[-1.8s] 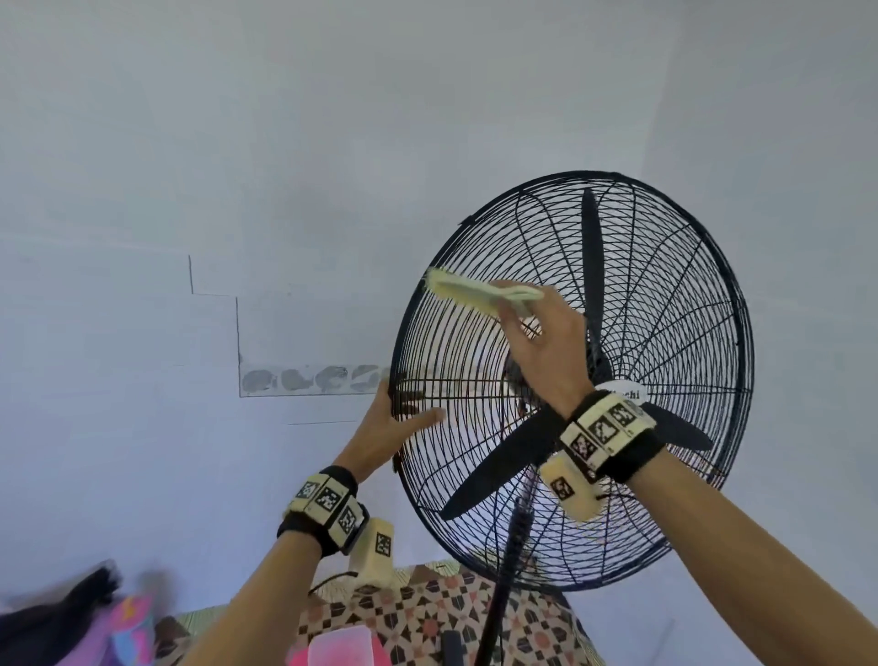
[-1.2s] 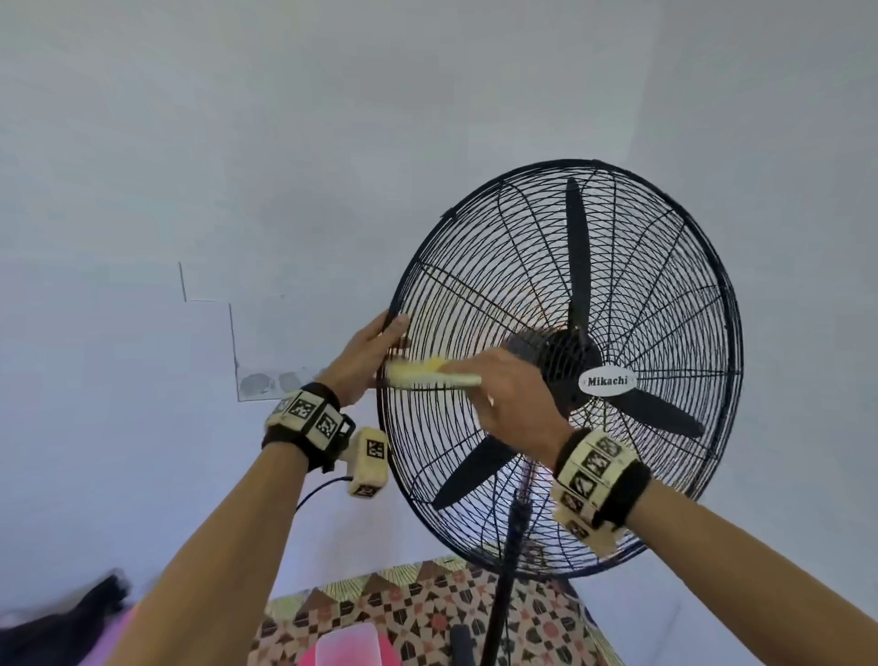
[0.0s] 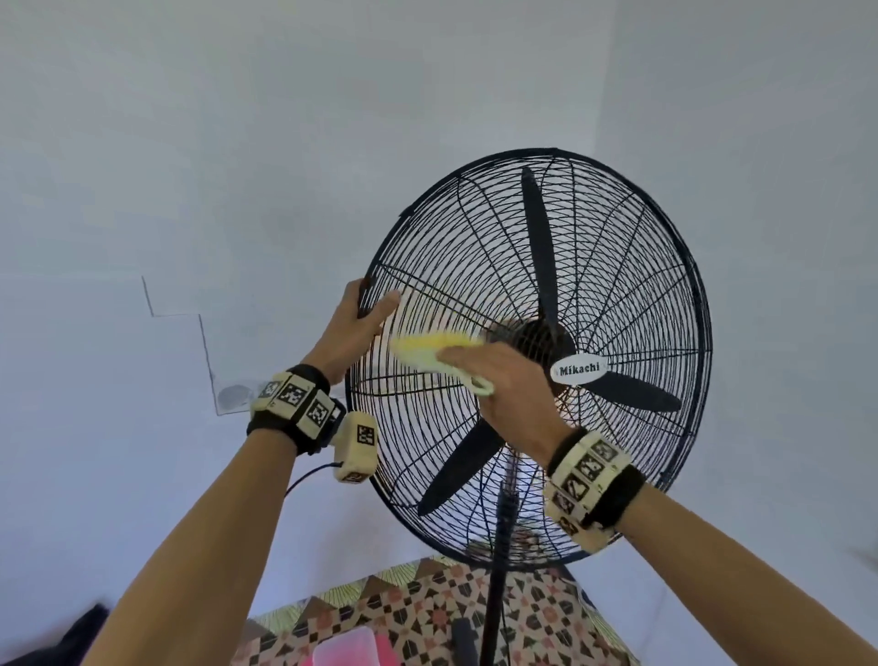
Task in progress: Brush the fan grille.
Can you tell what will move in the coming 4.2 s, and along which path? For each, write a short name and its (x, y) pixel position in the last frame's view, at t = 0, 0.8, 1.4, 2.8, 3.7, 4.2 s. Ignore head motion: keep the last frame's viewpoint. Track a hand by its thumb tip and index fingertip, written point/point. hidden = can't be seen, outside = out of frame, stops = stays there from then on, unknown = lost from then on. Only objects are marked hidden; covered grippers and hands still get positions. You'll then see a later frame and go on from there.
yellow-green hand brush: (435, 352) (467, 351) (472, 351) (507, 381) (542, 373) (570, 351)
left hand: (395, 291)/(379, 283) (432, 295)/(372, 286) (423, 302)/(368, 292) stops
right hand: (479, 384)/(447, 356) (507, 388)/(475, 358) (512, 378)/(487, 347) (546, 399)/(521, 379) (591, 390)/(564, 365) (610, 382)/(592, 352)

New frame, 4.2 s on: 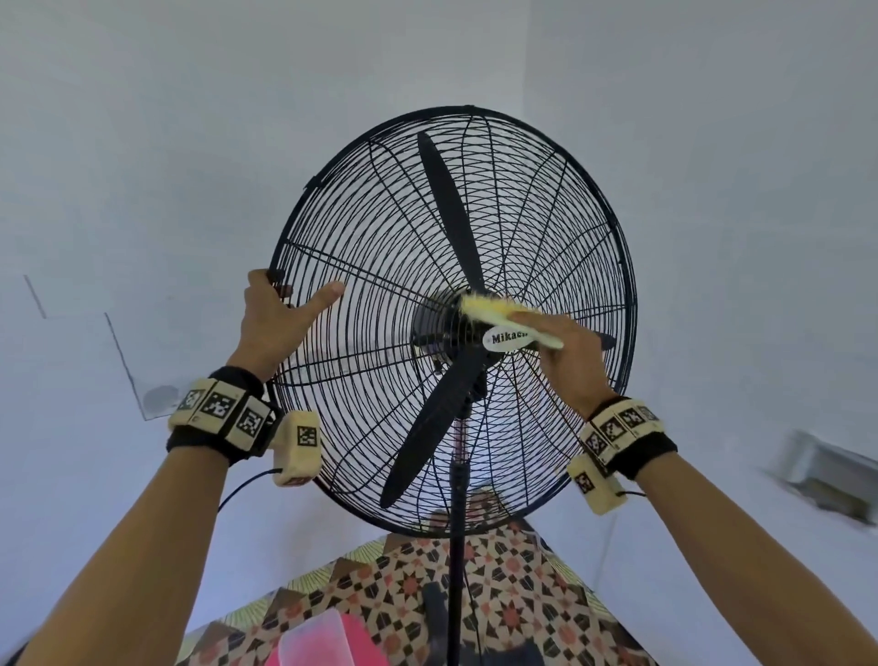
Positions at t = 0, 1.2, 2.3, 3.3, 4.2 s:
yellow-green hand brush: (499, 316) (499, 333) (480, 344) (401, 365) (318, 397)
black pedestal fan: (457, 321) (455, 321) (403, 322) (400, 324) (393, 321)
left hand: (339, 283)/(282, 275) (338, 285)/(281, 279) (322, 316)/(306, 303) (321, 318)/(295, 306) (314, 318)/(291, 310)
right hand: (539, 343)/(519, 315) (536, 360)/(514, 335) (509, 348)/(492, 352) (422, 366)/(411, 371) (347, 394)/(334, 404)

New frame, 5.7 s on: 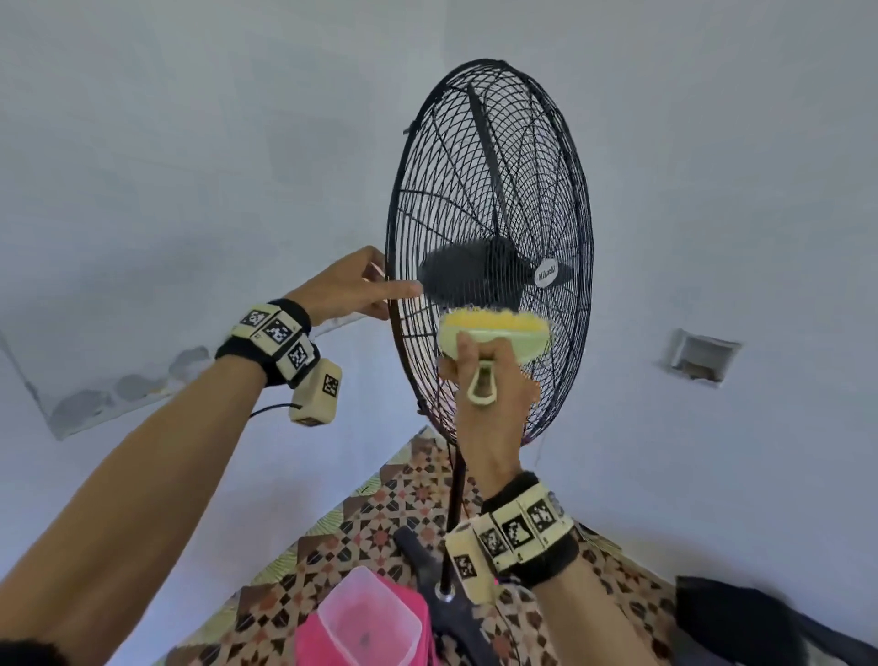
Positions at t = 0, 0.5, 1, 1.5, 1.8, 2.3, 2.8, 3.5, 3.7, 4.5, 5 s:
yellow-green hand brush: (494, 336) (431, 352) (437, 338) (443, 361) (480, 441) (466, 412) (489, 373) (502, 399) (490, 354) (477, 386) (476, 326)
black pedestal fan: (490, 268) (488, 268) (488, 267) (490, 267) (493, 265) (503, 265) (527, 266) (540, 259) (537, 258) (526, 259) (526, 258)
left hand: (423, 290)/(396, 280) (423, 291)/(396, 280) (422, 293)/(396, 281) (428, 291)/(394, 287) (430, 290)/(395, 290) (420, 283)/(401, 273) (415, 298)/(396, 317) (439, 301)/(397, 313) (431, 300)/(394, 300) (412, 293)/(371, 290) (421, 297)/(372, 295)
right hand: (456, 341)/(455, 363) (409, 362)/(411, 382) (418, 360)/(427, 379) (425, 384)/(436, 404) (463, 450)/(471, 467) (456, 417)/(468, 438) (485, 377)/(498, 397) (503, 399)/(500, 403) (497, 351)/(493, 363) (478, 374)/(478, 393) (488, 318)/(483, 333)

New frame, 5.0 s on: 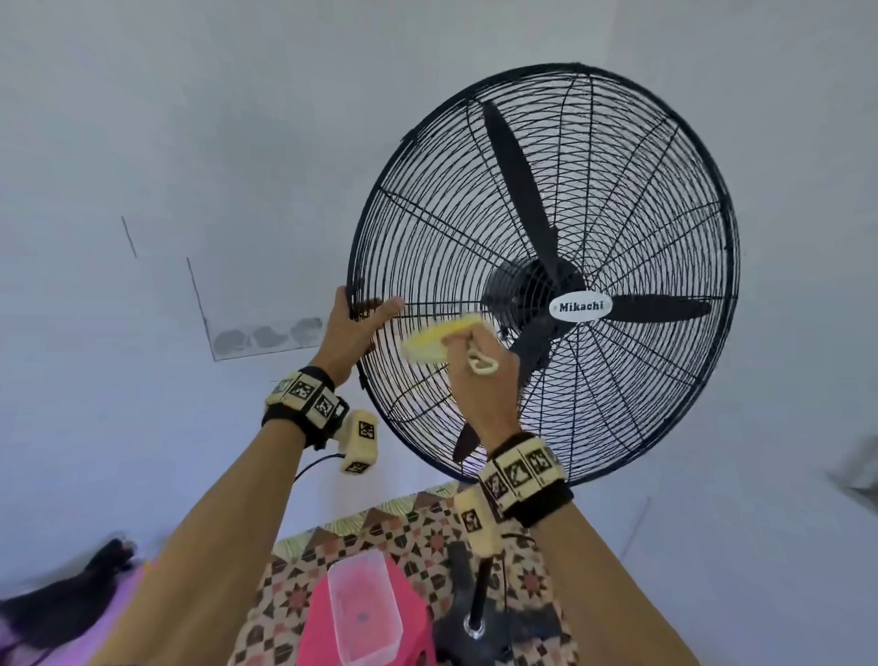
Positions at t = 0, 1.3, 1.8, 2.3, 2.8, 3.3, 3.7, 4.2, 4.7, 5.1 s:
yellow-green hand brush: (443, 339) (477, 335) (477, 364) (498, 329) (507, 320) (522, 339) (531, 338) (548, 320) (578, 317) (553, 354)
left hand: (401, 300)/(374, 292) (416, 300)/(361, 297) (412, 302)/(357, 300) (411, 303)/(360, 298) (410, 305)/(362, 301) (408, 303)/(357, 299) (409, 304)/(361, 299) (412, 305)/(362, 300) (413, 310)/(362, 302) (417, 360)/(370, 337)
right hand: (457, 334)/(451, 349) (495, 331)/(491, 350) (491, 341)/(489, 363) (526, 312)/(513, 328) (526, 318)/(516, 330) (546, 326)/(533, 339) (554, 325)/(541, 341) (574, 314)/(560, 322) (589, 328)/(625, 307) (561, 362)/(590, 341)

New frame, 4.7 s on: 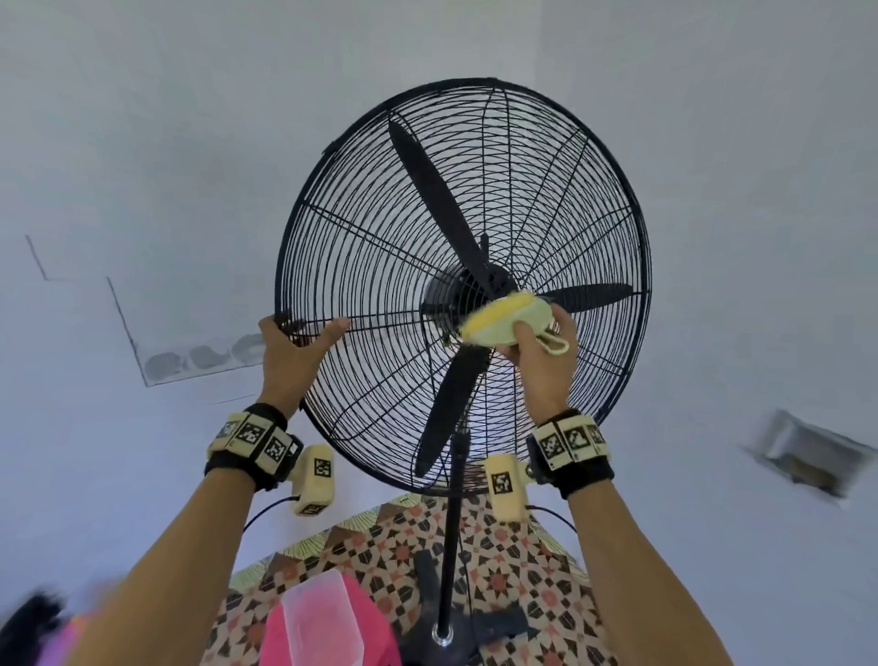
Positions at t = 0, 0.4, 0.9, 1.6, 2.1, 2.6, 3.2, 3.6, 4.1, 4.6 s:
yellow-green hand brush: (506, 320) (486, 357) (504, 324) (458, 370) (474, 362) (437, 381) (379, 434) (367, 446) (365, 445) (375, 435)
black pedestal fan: (466, 290) (462, 290) (459, 289) (454, 290) (454, 290) (447, 289) (442, 291) (450, 292) (443, 290) (416, 295)
left hand: (344, 322)/(293, 316) (350, 372)/(304, 352) (351, 371)/(307, 361) (350, 375)/(304, 366) (350, 377)/(304, 369) (349, 377)/(305, 367) (349, 381)/(315, 365) (349, 380)/(313, 364) (340, 388)/(320, 401) (332, 392)/(318, 386)
right hand: (516, 330)/(549, 308) (493, 364)/(519, 342) (511, 343)/(537, 311) (481, 376)/(498, 346) (484, 376)/(500, 349) (444, 397)/(466, 364) (402, 435)/(423, 397) (383, 450)/(407, 411) (387, 455)/(414, 417) (381, 454)/(421, 425)

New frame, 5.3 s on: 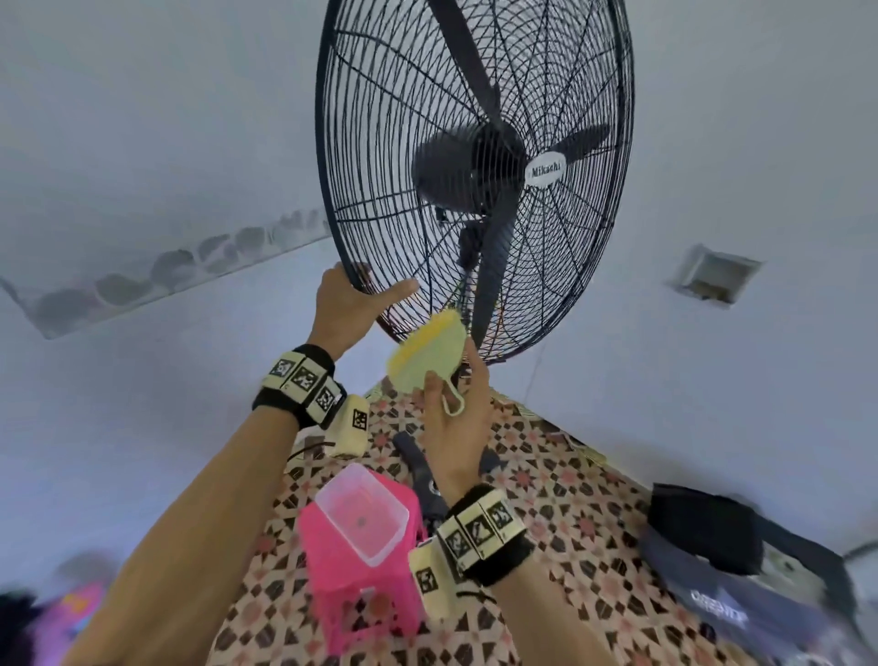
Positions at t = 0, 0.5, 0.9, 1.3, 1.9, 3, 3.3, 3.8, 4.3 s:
yellow-green hand brush: (428, 353) (428, 359) (465, 350) (475, 345) (452, 345) (451, 360) (491, 375) (501, 380) (499, 368)
black pedestal fan: (479, 158) (477, 159) (479, 157) (476, 158) (476, 157) (498, 157) stops
left hand: (413, 279)/(372, 288) (422, 278)/(378, 283) (429, 281)/(379, 273) (425, 281)/(377, 272) (424, 284)/(376, 276) (434, 279)/(380, 258) (438, 283)/(384, 277) (438, 284)/(387, 265) (422, 286)/(381, 278)
right hand: (440, 378)/(469, 346) (410, 384)/(406, 387) (447, 367)/(435, 371) (458, 353)/(443, 359) (438, 360)/(421, 376) (443, 382)/(446, 401) (477, 386)/(477, 405) (492, 389)/(499, 393) (501, 381)/(508, 377)

